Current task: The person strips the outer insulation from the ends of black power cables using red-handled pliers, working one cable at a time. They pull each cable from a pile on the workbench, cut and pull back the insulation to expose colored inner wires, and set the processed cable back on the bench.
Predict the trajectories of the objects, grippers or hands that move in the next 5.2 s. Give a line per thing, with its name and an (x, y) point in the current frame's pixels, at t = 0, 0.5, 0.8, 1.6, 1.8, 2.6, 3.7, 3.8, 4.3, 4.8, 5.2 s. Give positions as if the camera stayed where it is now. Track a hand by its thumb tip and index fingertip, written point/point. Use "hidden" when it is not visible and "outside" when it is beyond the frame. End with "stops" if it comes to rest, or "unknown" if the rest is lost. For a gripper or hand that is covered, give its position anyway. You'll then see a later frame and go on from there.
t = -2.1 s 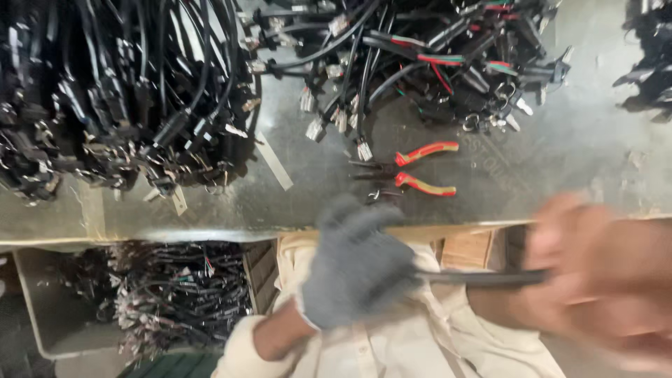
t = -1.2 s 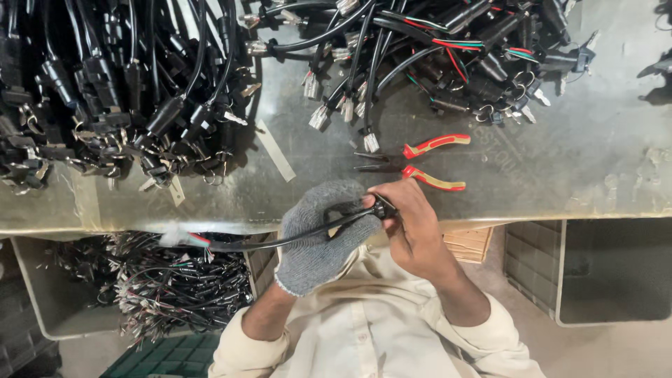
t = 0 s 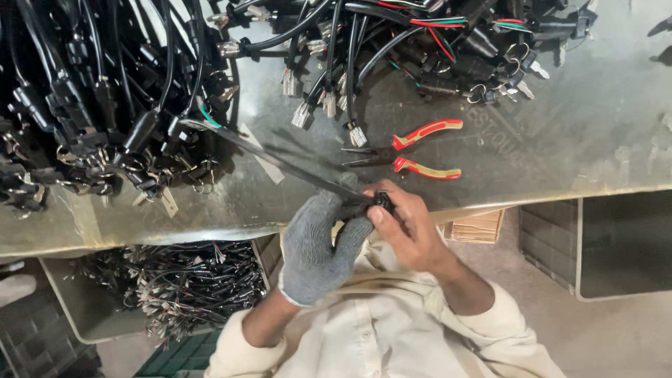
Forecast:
red and yellow pliers: (401, 154) (401, 154) (401, 154) (453, 156) (398, 193) (390, 209) (396, 215) (399, 212) (424, 145) stops
black cable with key switch: (310, 178) (318, 209) (310, 204) (394, 150) (401, 176) (378, 158) (415, 188) (415, 186) (118, 74) (165, 44) (165, 44)
left hand: (372, 218)/(360, 192) (374, 259)/(380, 226) (377, 229)/(378, 215) (357, 218)/(365, 198) (347, 232)/(361, 194) (372, 232)/(345, 189) (375, 264)/(380, 204) (372, 258)/(372, 198) (182, 151)/(91, 113) (367, 185)/(344, 136) (411, 217)/(415, 200)
right hand: (374, 211)/(366, 201) (379, 247)/(372, 227) (375, 230)/(364, 202) (424, 187)/(428, 158) (385, 196)/(386, 177) (378, 209)/(377, 194) (374, 209)/(388, 196) (376, 210)/(388, 198) (387, 113)/(406, 62) unknown

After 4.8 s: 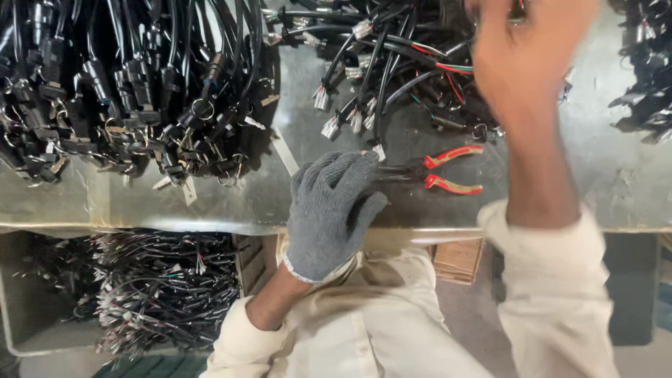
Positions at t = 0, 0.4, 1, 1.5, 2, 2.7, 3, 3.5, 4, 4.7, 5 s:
red and yellow pliers: (430, 172) (430, 172) (430, 172) (430, 172) (430, 172) (430, 172) (430, 172) (430, 172) (430, 172) (430, 172) (467, 194)
black cable with key switch: hidden (498, 190) (354, 208) (495, 285) (376, 152) (301, 203) (320, 193) (346, 172) (338, 248) (369, 156) (431, 177)
left hand: (381, 201)/(369, 155) (415, 235)/(419, 221) (334, 199)/(356, 196) (442, 307)/(450, 303) (358, 217)/(379, 208) (382, 234)/(363, 192) (376, 232)/(374, 203) (385, 236)/(373, 196) (386, 277)/(394, 254) (351, 215)/(356, 191) (378, 238)/(389, 213)

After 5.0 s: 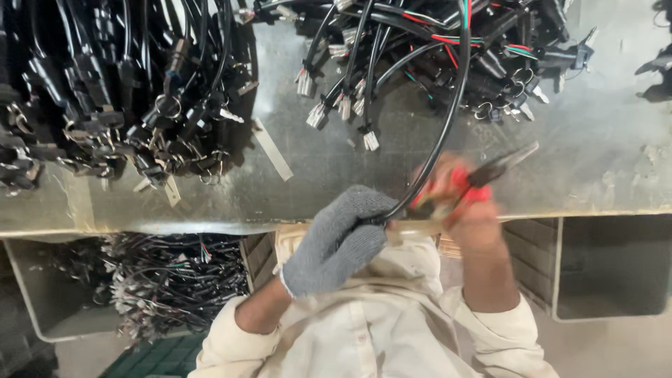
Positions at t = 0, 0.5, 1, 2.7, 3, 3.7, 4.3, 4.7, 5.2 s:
red and yellow pliers: (469, 183) (406, 208) (398, 218) (423, 157) stops
black cable with key switch: (430, 163) (412, 177) (392, 169) (145, 57) stops
black cable with key switch: hidden hidden hidden hidden hidden (436, 262) (417, 230) (460, 302) (306, 174)
left hand: (373, 233)/(384, 205) (364, 245)/(362, 180) (370, 237)/(354, 191) (316, 181)/(306, 143) (370, 203)/(366, 156) (391, 215)/(406, 200) (414, 262)/(432, 236) (419, 314)/(426, 295) (354, 203)/(352, 182)
right hand: (424, 206)/(418, 178) (393, 203)/(400, 190) (388, 223)/(398, 208) unknown

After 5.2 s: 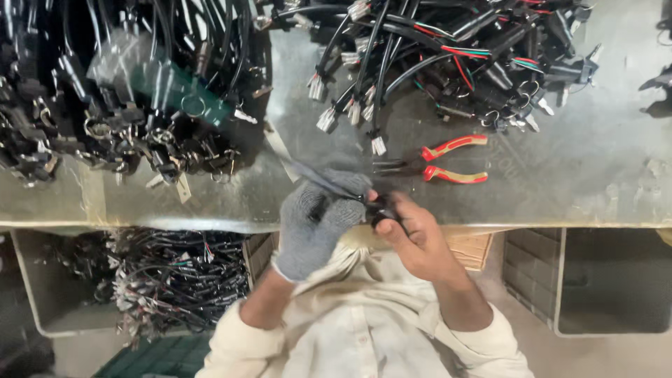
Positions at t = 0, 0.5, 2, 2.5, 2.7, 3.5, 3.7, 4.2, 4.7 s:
red and yellow pliers: (429, 164) (429, 164) (429, 164) (429, 164) (429, 164) (405, 212) (404, 213) (399, 222) (410, 227)
black cable with key switch: (315, 176) (306, 194) (323, 290) (381, 144) (354, 153) (419, 187) (421, 187) (403, 172) (414, 180)
left hand: (362, 206)/(360, 185) (384, 229)/(363, 180) (388, 309)/(402, 283) (375, 222)/(385, 189) (356, 222)/(360, 190) (363, 231)/(373, 193) (364, 224)/(370, 187) (384, 249)/(363, 193) (386, 245)/(367, 194)
right hand: (386, 223)/(373, 206) (405, 224)/(393, 197) (397, 301)/(370, 269) (388, 247)/(397, 202) (384, 223)/(411, 166) (398, 213)/(401, 193) (388, 208)/(405, 198) (382, 228)/(392, 207) (395, 225)/(410, 214)

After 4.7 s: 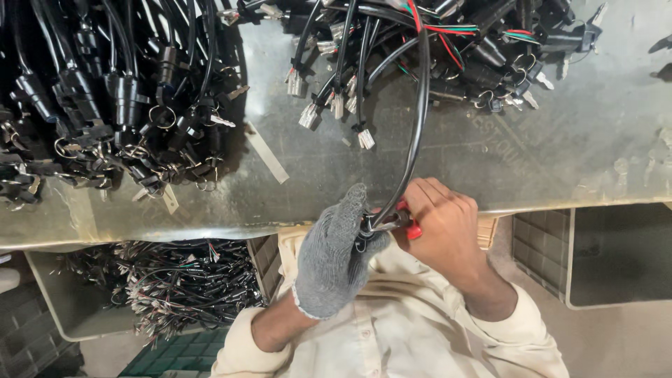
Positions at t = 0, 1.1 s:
black cable with key switch: (407, 170) (388, 201)
left hand: (383, 240)/(358, 189) (365, 239)/(357, 184)
right hand: (392, 217)/(406, 206) (373, 206)/(390, 189)

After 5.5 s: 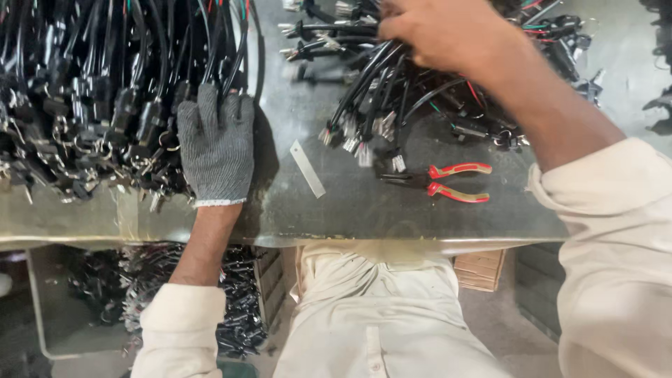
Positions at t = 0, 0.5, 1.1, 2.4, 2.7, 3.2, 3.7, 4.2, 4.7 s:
bunch of black cables: (394, 58) (406, 57) (419, 57) (454, 72) (451, 90) (439, 85) stops
black cable with key switch: hidden hidden hidden hidden hidden hidden (488, 64) (547, 187) (396, 268)
left hand: (241, 123)/(240, 104) (244, 124)/(243, 102) (233, 109)/(234, 98) (237, 121)/(242, 104) (235, 122)/(240, 109) (323, 190)/(313, 162) (382, 235)/(386, 206) (451, 248)/(444, 200) (358, 211)/(392, 195)
right hand: (409, 52)/(371, 34) (485, 41)/(477, 12) (398, 57)/(410, 29) (432, 133)/(453, 21) (420, 152)/(436, 68) (473, 112)/(477, 91) (520, 79)/(523, 71) (527, 232)/(495, 224) (402, 283)/(402, 265)

